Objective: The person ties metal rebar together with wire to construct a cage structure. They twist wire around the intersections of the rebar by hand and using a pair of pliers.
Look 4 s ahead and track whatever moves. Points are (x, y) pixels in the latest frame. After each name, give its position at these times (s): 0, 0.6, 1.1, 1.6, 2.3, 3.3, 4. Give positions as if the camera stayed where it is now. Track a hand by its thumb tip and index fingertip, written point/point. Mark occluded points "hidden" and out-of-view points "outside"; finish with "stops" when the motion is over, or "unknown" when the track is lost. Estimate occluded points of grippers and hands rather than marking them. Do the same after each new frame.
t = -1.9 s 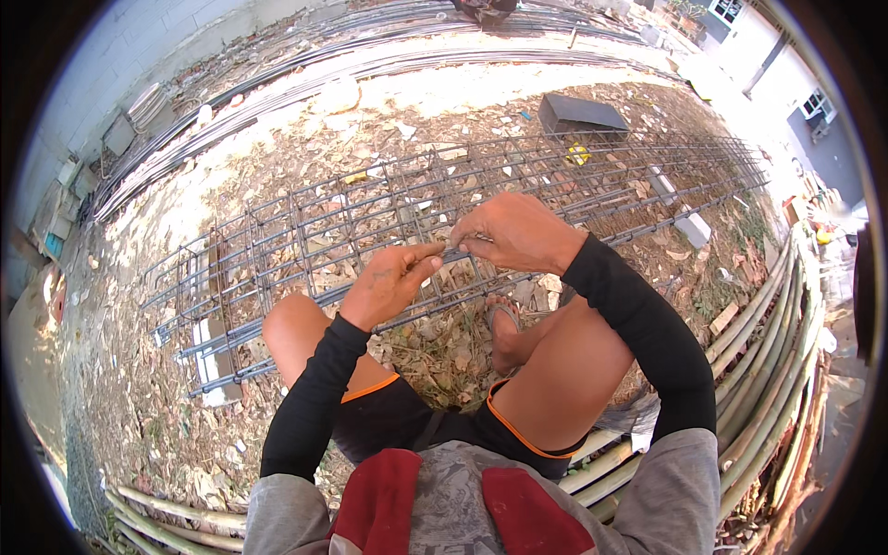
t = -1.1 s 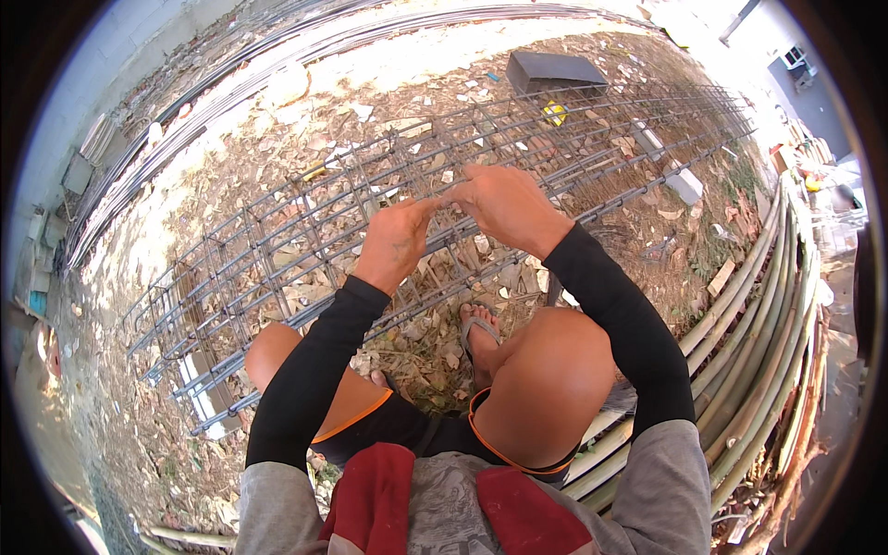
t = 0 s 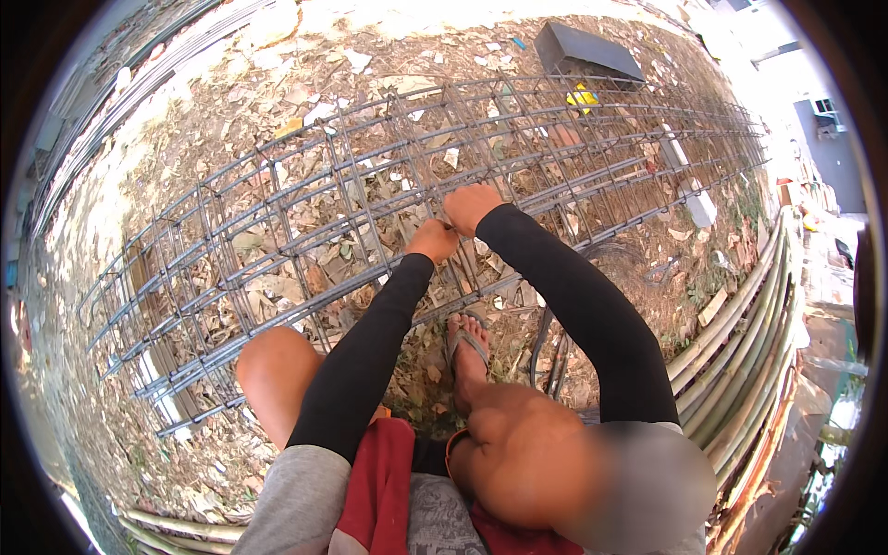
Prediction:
short piece of thin tie wire: (450, 226) (472, 235) (463, 238) (462, 226) (455, 240) (430, 245) (430, 246)
left hand: (455, 230)/(449, 233) (467, 241)/(457, 241) (457, 234)/(444, 238) (459, 225)/(445, 237) (455, 226)/(439, 239) (437, 233)/(425, 245) (443, 234)/(424, 228)
right hand: (460, 221)/(464, 214) (479, 236)/(483, 244) (470, 238)/(471, 254) (467, 232)/(483, 237) (462, 278)/(462, 250) (418, 282)/(423, 252) (419, 271)/(417, 252)

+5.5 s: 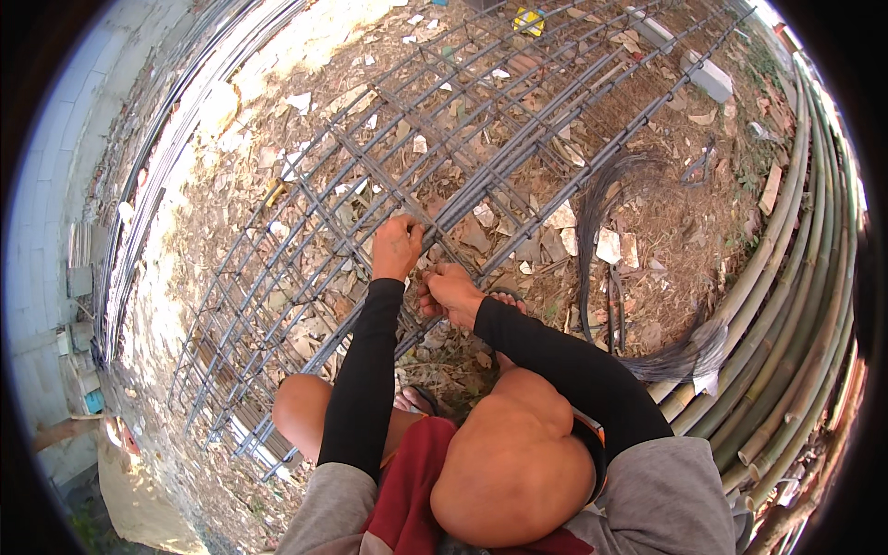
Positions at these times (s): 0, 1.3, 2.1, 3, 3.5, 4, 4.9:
metal pliers: (615, 316) (615, 316) (615, 316) (615, 316) (610, 305) (647, 269) (426, 240)
short piece of thin tie wire: (422, 253) (439, 223) (447, 220) (448, 234) (431, 235) (442, 225) (449, 221)
left hand: (420, 228)/(415, 225) (437, 240)/(429, 225) (451, 229)/(444, 224) (433, 230)/(426, 225) (432, 234)/(423, 227) (445, 232)/(439, 227) (453, 223)/(453, 224)
right hand: (422, 276)/(417, 280) (444, 216)/(459, 210) (462, 217)/(466, 214) (491, 244)/(483, 238) (604, 321)/(626, 303) (650, 291)/(649, 279) (496, 178)/(467, 177)

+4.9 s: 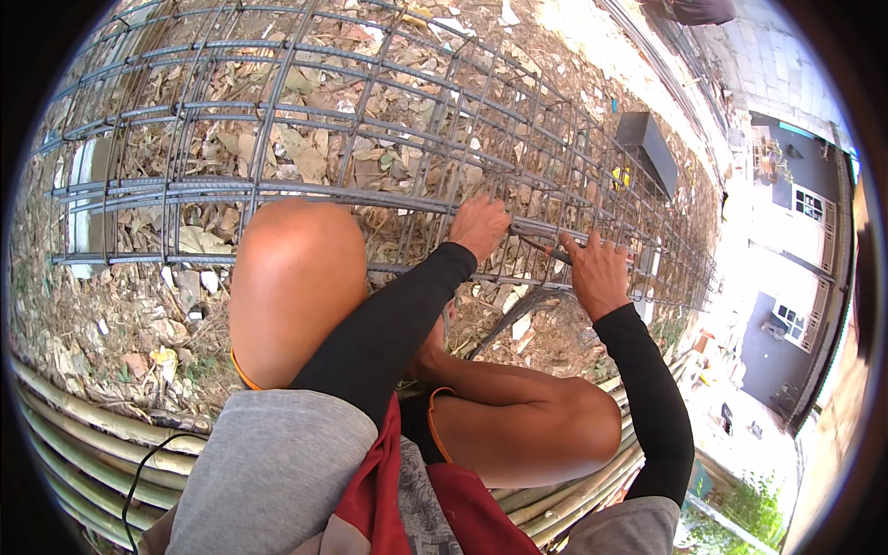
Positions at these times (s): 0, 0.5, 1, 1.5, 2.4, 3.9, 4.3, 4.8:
right hand: (584, 259)/(568, 234) (561, 264)/(574, 261) (565, 266)/(585, 248) (575, 277)/(580, 237) (576, 267)/(584, 243) (557, 293)/(573, 262) (560, 272)/(575, 277) (557, 281)/(574, 269)

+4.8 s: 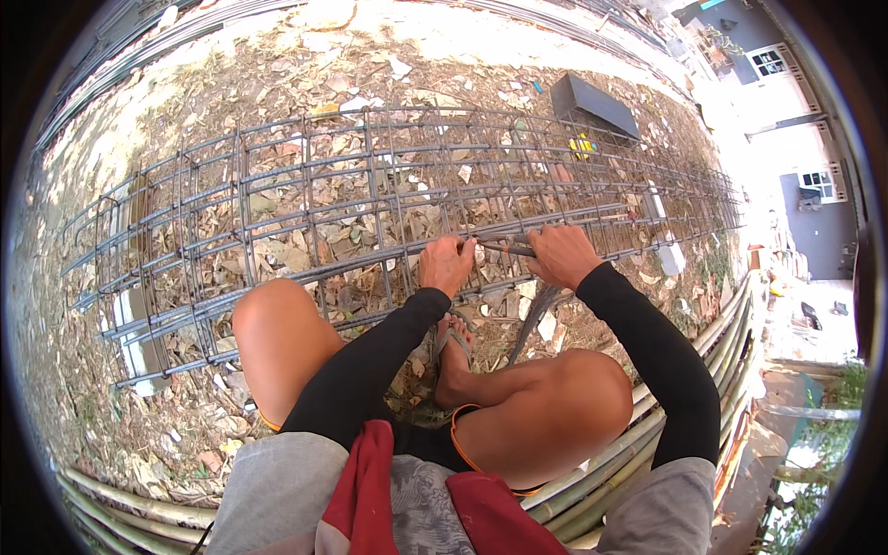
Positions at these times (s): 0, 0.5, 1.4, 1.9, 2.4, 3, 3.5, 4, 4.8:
metal pliers: (508, 247) hidden hidden hidden (521, 351) stops
short piece of thin tie wire: (472, 241) (468, 295) (499, 311) (501, 318) (518, 221) (500, 220) (506, 232) (508, 229) (499, 231)
left hand: (468, 243)/(462, 247) (464, 288)/(465, 295) (494, 297)/(489, 303) (496, 304)/(490, 309) (500, 232)/(493, 225) (504, 227)/(499, 234) (505, 225)/(503, 233) (508, 224)/(504, 235) (506, 220)/(497, 230)
right hand: (530, 264)/(541, 245) (521, 348)/(514, 326) (512, 328)/(507, 325) (519, 331)/(512, 325) (547, 214)/(544, 215) (512, 220)/(515, 218) (513, 236)/(506, 242) (516, 232)/(521, 235) (492, 260)/(503, 240)

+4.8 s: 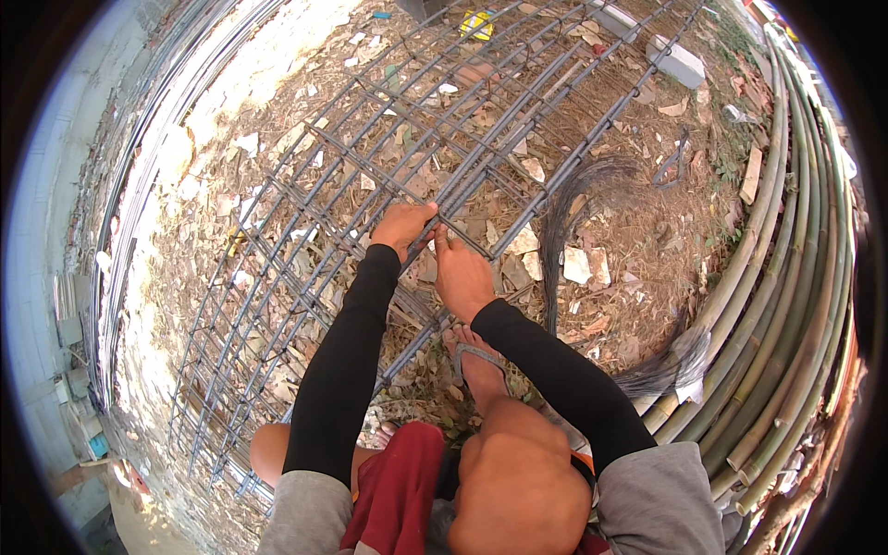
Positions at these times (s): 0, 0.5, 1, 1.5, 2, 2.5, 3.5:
short piece of thin tie wire: (437, 219) (426, 232) (424, 230) (421, 229) (437, 233) (438, 220) (453, 214)
left hand: (436, 201)/(437, 218) (420, 217)/(416, 217) (419, 222)/(412, 222) (414, 217)/(411, 218) (430, 220)/(423, 225) (442, 240)/(428, 221) (448, 224)/(440, 219)
right hand: (451, 258)/(448, 225) (434, 243)/(430, 228) (425, 234)/(420, 221) (431, 233)/(425, 221) (452, 231)/(439, 234) (459, 207)/(452, 201) (466, 212)/(467, 208)

